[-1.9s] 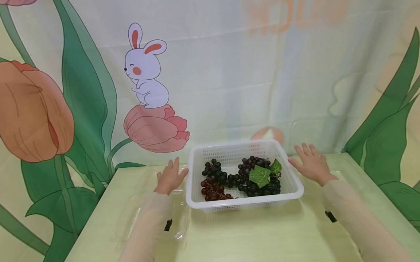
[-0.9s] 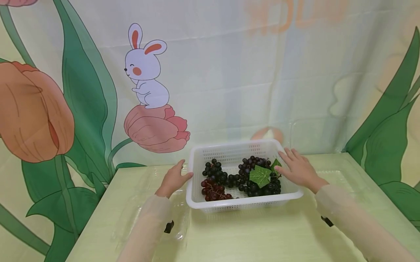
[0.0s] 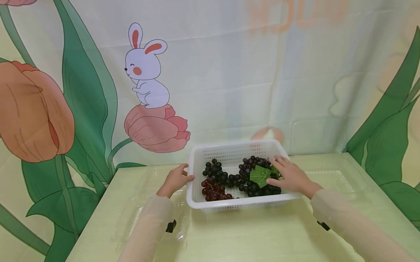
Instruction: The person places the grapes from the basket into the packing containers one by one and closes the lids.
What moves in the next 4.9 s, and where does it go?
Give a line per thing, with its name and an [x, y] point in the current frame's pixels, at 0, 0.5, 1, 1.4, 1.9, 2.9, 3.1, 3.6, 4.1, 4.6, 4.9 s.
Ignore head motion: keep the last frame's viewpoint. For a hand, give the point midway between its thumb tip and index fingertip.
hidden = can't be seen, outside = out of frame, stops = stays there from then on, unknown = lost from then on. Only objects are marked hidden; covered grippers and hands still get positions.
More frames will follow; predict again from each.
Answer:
right hand: [257, 165] [256, 167] [254, 171] [252, 170] [252, 170] [249, 173] [248, 174] [248, 176] stops

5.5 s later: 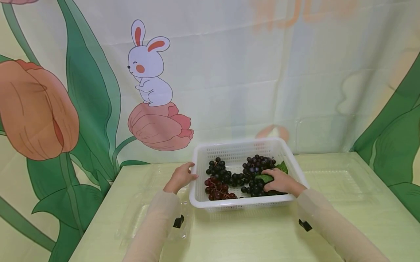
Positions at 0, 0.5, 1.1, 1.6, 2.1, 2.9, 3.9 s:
black grape bunch with green leaves: [263, 186] [263, 185] [264, 185] [264, 186] [264, 185] [264, 181] [267, 173]
right hand: [252, 175] [252, 174] [252, 173] [251, 173] [251, 171] [252, 165] [254, 156]

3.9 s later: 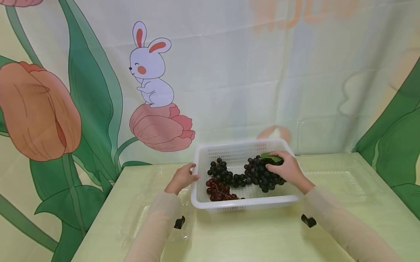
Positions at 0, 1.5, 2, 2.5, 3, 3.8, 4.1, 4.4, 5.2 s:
black grape bunch with green leaves: [269, 174] [279, 151] [293, 146] [310, 148] [324, 153] [337, 165] [342, 168] [345, 172] [347, 179]
right hand: [256, 156] [266, 137] [281, 131] [297, 132] [311, 136] [323, 147] [328, 150] [332, 153] [335, 161]

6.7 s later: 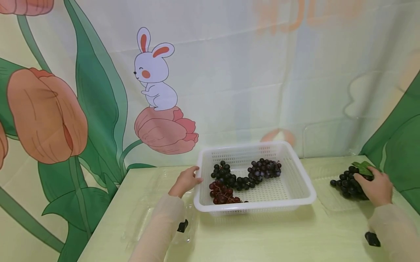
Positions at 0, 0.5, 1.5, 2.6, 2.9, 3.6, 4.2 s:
right hand: [341, 165] [340, 166] [336, 166] [363, 162] [362, 161] unknown

